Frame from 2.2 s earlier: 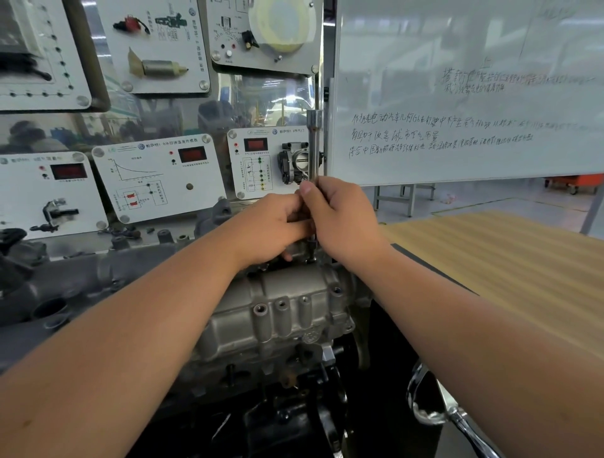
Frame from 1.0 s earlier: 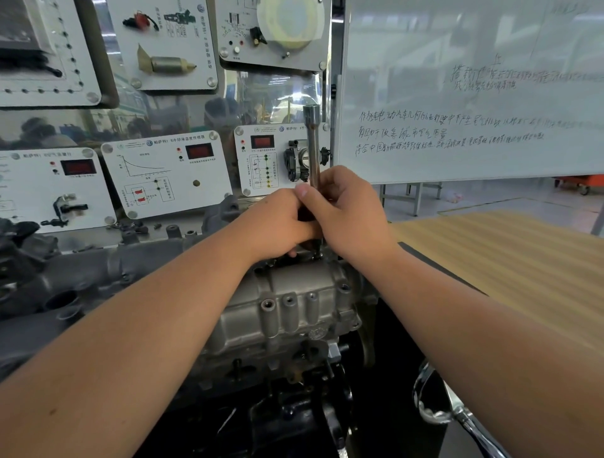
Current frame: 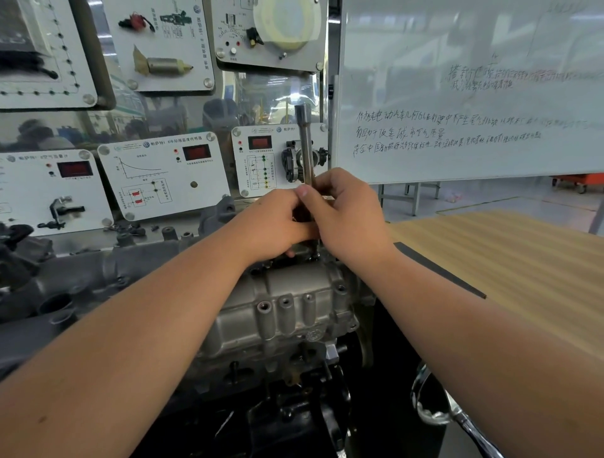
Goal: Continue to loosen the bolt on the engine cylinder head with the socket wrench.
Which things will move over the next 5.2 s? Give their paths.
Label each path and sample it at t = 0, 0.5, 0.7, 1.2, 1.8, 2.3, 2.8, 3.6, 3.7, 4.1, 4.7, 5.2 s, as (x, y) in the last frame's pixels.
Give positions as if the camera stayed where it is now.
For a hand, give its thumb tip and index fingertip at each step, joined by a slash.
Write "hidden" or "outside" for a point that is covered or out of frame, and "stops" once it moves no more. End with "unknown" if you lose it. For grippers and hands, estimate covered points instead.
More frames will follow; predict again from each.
chrome socket wrench extension bar: (309, 176) (320, 174) (319, 172) (314, 175) (307, 174) (312, 175) (321, 173) (326, 175) (329, 176) (316, 175) stops
left hand: (320, 224)/(329, 214) (321, 226)/(332, 214) (320, 225)/(327, 216) (316, 223)/(327, 222) (315, 226)/(323, 225) (316, 222)/(324, 219) (321, 219)/(327, 217) (322, 226)/(331, 221) (325, 226)/(330, 218) (314, 228)/(326, 227) (316, 224)/(326, 222) (318, 223)/(329, 219)
right hand: (303, 183)/(307, 189) (309, 178)/(316, 200) (309, 178)/(313, 206) (299, 182)/(303, 198) (299, 183)/(302, 203) (307, 181)/(309, 199) (313, 177)/(316, 201) (302, 178)/(308, 197) (308, 177)/(313, 203) (298, 182)/(306, 208) (305, 182)/(310, 206) (309, 181)/(315, 208)

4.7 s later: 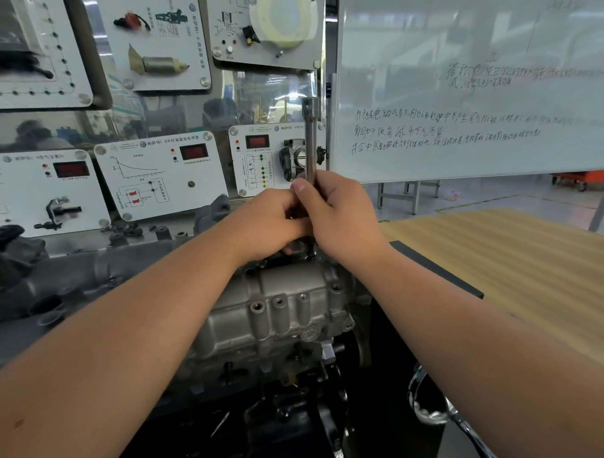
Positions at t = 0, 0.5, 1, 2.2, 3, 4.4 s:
right hand: (300, 181)/(305, 205) (303, 180)/(309, 207) (293, 179)/(300, 207) (295, 181)/(299, 205) (296, 181)/(302, 198) (298, 178)/(309, 189)

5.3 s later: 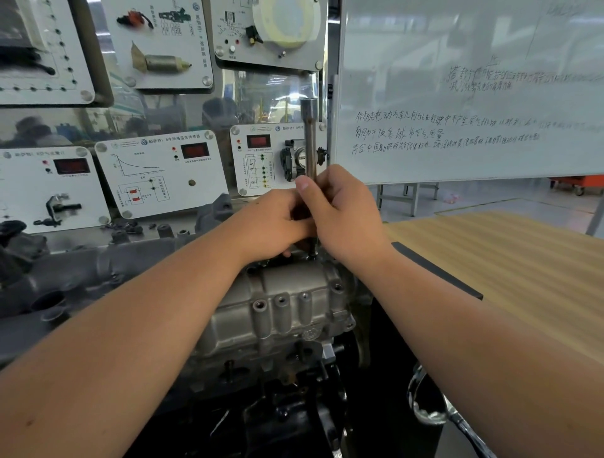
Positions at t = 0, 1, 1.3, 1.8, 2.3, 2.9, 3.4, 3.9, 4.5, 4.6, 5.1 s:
right hand: (299, 177)/(310, 197) (308, 175)/(313, 197) (296, 181)/(306, 187) (299, 183)/(301, 178) (297, 184)/(304, 188) (299, 185)/(304, 200) (301, 185)/(300, 200) (302, 185)/(299, 195) (307, 184)/(302, 193) (302, 186)/(302, 184) (300, 187)/(302, 180)

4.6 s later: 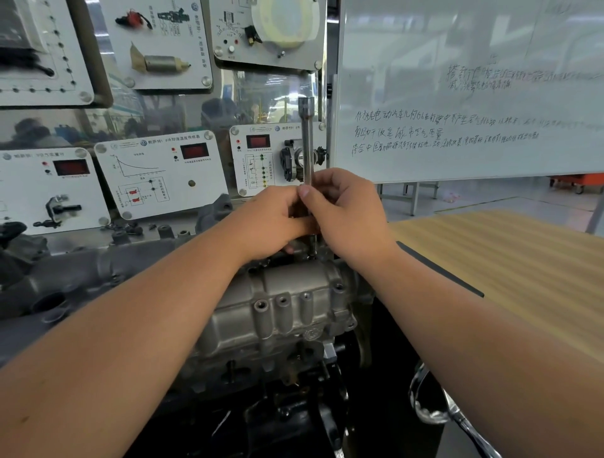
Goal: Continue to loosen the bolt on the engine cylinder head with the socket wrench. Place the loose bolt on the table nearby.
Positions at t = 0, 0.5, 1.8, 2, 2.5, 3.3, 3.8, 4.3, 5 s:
chrome socket wrench extension bar: (308, 174) (308, 173) (315, 172) (306, 171) (294, 164) (274, 152) (557, 206) outside outside
dark steel bolt: hidden hidden hidden hidden (316, 254) (309, 239) outside hidden hidden
left hand: (317, 221)/(326, 216) (319, 221)/(330, 213) (319, 220)/(331, 226) (314, 218)/(324, 217) (320, 191)/(324, 198) (301, 181)/(296, 196) (547, 243)/(539, 259) outside outside
right hand: (303, 186)/(303, 183) (301, 187)/(302, 180) (307, 179)/(318, 208) (303, 181)/(305, 206) (322, 162)/(315, 202) (315, 222)/(317, 229) outside outside outside

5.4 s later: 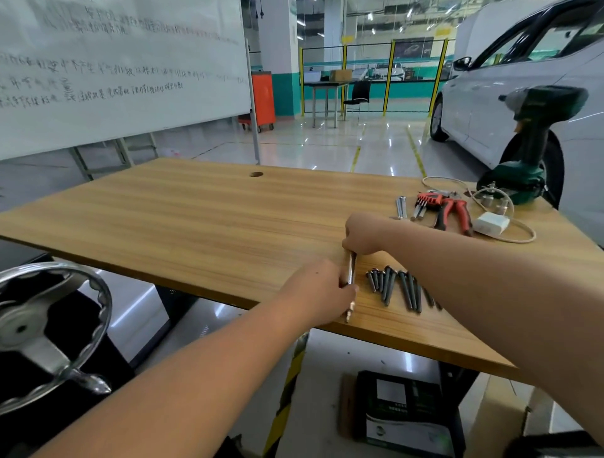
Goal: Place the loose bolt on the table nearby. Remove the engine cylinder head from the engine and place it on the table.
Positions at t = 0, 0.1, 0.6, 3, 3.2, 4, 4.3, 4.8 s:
chrome socket wrench extension bar: (351, 274) (362, 277) (364, 284) stops
gray aluminum cylinder head with sprocket: hidden hidden hidden hidden hidden (86, 300) (190, 270) (236, 271)
left hand: (354, 284)/(338, 297) (363, 286)/(344, 300) (309, 275)/(299, 270) unknown
right hand: (348, 239)/(359, 245) (358, 240)/(367, 247) (276, 207)/(306, 220) outside outside (228, 177)/(231, 187) (276, 161)/(275, 187) (289, 178)/(292, 199)

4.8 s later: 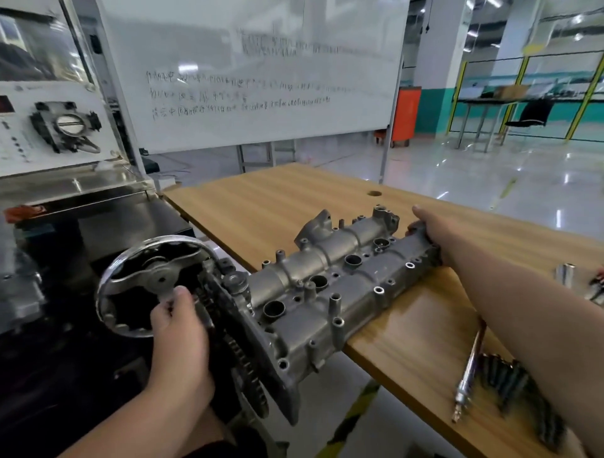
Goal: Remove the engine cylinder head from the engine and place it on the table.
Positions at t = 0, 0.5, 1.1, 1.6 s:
gray aluminum cylinder head with sprocket: (326, 288) (322, 290) (332, 260) (337, 252)
left hand: (176, 288)/(187, 292) (212, 295)/(180, 279) (250, 265)/(239, 263) (261, 256)/(248, 253)
right hand: (408, 207)/(406, 230) (345, 250)/(362, 261) (366, 231)/(378, 247) (364, 224)/(378, 236)

